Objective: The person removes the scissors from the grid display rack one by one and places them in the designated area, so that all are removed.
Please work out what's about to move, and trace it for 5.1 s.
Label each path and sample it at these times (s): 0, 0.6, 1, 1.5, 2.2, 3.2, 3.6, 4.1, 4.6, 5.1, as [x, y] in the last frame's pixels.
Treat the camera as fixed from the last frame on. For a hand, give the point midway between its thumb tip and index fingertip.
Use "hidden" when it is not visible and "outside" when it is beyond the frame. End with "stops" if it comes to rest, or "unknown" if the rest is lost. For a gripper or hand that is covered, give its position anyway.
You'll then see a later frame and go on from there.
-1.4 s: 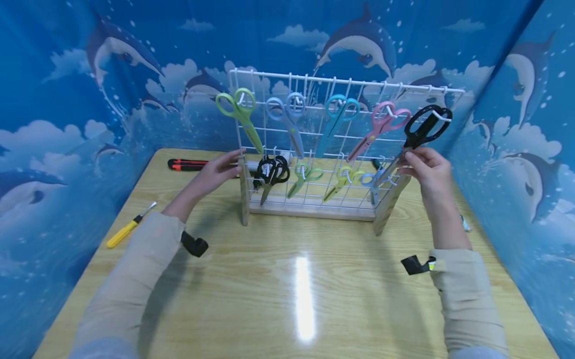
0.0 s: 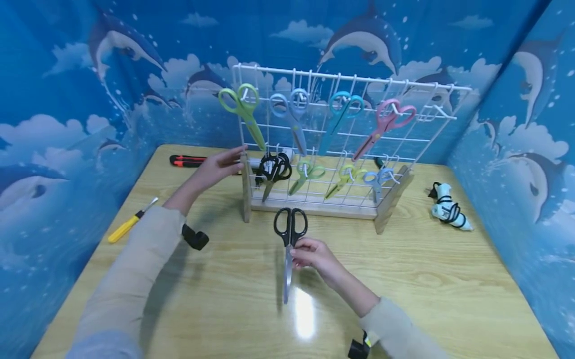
large black-handled scissors: [289, 246] [239, 272] [232, 274] stops
pink scissors: [382, 129] [382, 129] [382, 129] [382, 129] [382, 129] [382, 129] [383, 133] [405, 132] [364, 182] [295, 240]
right hand: [290, 253] [239, 277] [231, 280] [232, 280] [324, 220] [378, 138] [380, 141] [401, 139] [362, 190] [296, 246]

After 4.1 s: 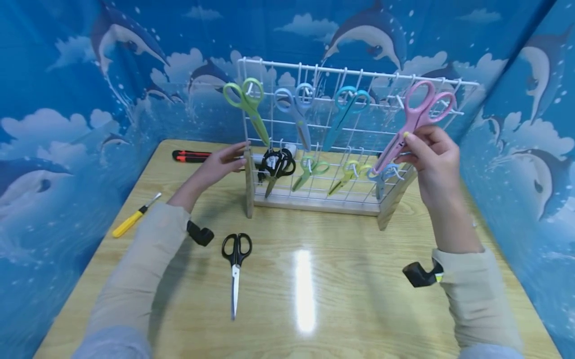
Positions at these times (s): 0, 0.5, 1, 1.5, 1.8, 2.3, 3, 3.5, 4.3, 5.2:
pink scissors: [411, 128] [369, 178] [298, 236] [268, 268] [263, 266] stops
small light blue scissors: [380, 181] [380, 181] [380, 181] [380, 181] [380, 181] [380, 181] [380, 181] [380, 180] [380, 190] [362, 226]
right hand: [407, 135] [367, 187] [299, 241] [268, 271] [262, 271] [267, 265] [371, 210] [383, 184] [387, 193] [366, 230]

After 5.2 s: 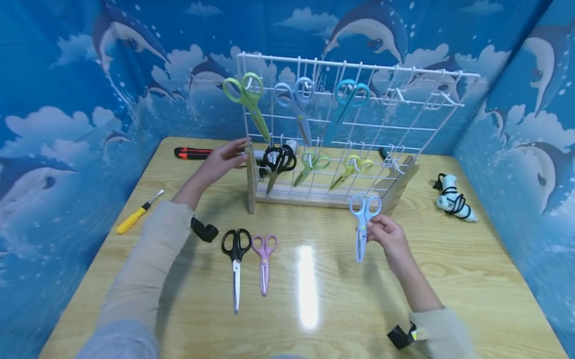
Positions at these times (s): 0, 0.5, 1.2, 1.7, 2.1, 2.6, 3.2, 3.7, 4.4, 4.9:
small light blue scissors: [363, 221] [314, 253] [288, 258] stops
yellow scissors: [349, 171] [349, 171] [349, 171] [349, 171] [349, 171] [349, 171] [349, 172] [352, 181] [341, 222] [321, 256]
right hand: [368, 225] [317, 252] [289, 258] [293, 257] [295, 257] [330, 212] [348, 180] [351, 187] [341, 230] [320, 260]

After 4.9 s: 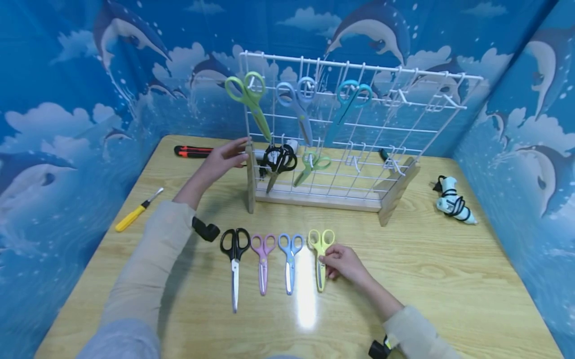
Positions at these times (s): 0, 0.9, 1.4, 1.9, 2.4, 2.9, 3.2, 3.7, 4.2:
small light green scissors: [310, 168] [310, 168] [310, 168] [310, 168] [307, 172] [310, 177] [316, 183] [343, 213] [347, 242]
right hand: [320, 260] [317, 262] [319, 237] [313, 186] [306, 180] [308, 185] [313, 193] [343, 222] [348, 245]

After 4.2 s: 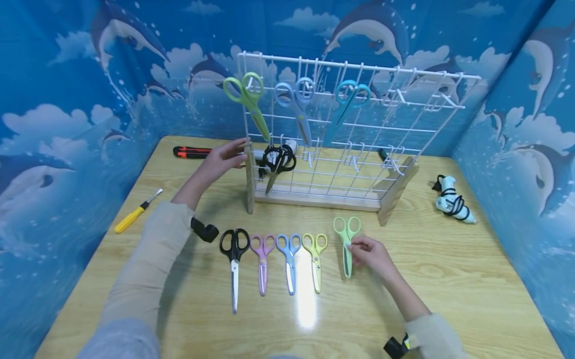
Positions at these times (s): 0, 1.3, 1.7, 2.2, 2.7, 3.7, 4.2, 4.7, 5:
small light green scissors: [347, 242] [338, 256] [338, 262] stops
turquoise scissors with blade cover: [344, 109] [344, 109] [344, 109] [344, 109] [344, 109] [365, 121] [382, 196] [372, 240] [372, 253]
right hand: [348, 245] [341, 254] [341, 225] [353, 154] [346, 128] [358, 139] [381, 208] [374, 246] [370, 256]

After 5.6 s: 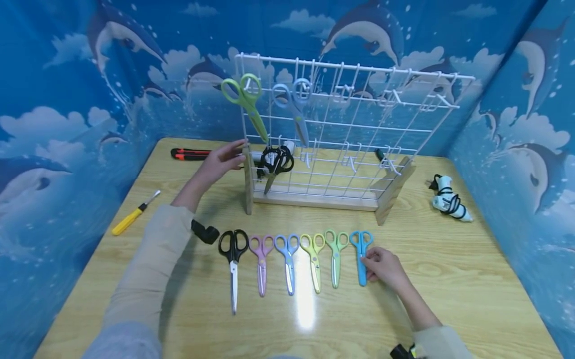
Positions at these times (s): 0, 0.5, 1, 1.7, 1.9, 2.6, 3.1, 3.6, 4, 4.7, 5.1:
black-handled scissors: [274, 170] [274, 170] [274, 170] [274, 170] [273, 171] [274, 182] [297, 207] [370, 232] [397, 250] [390, 263] [388, 264]
right hand: [363, 260] [364, 257] [330, 225] [275, 182] [271, 181] [273, 186] [298, 212] [372, 236] [398, 252] [391, 265] [391, 267]

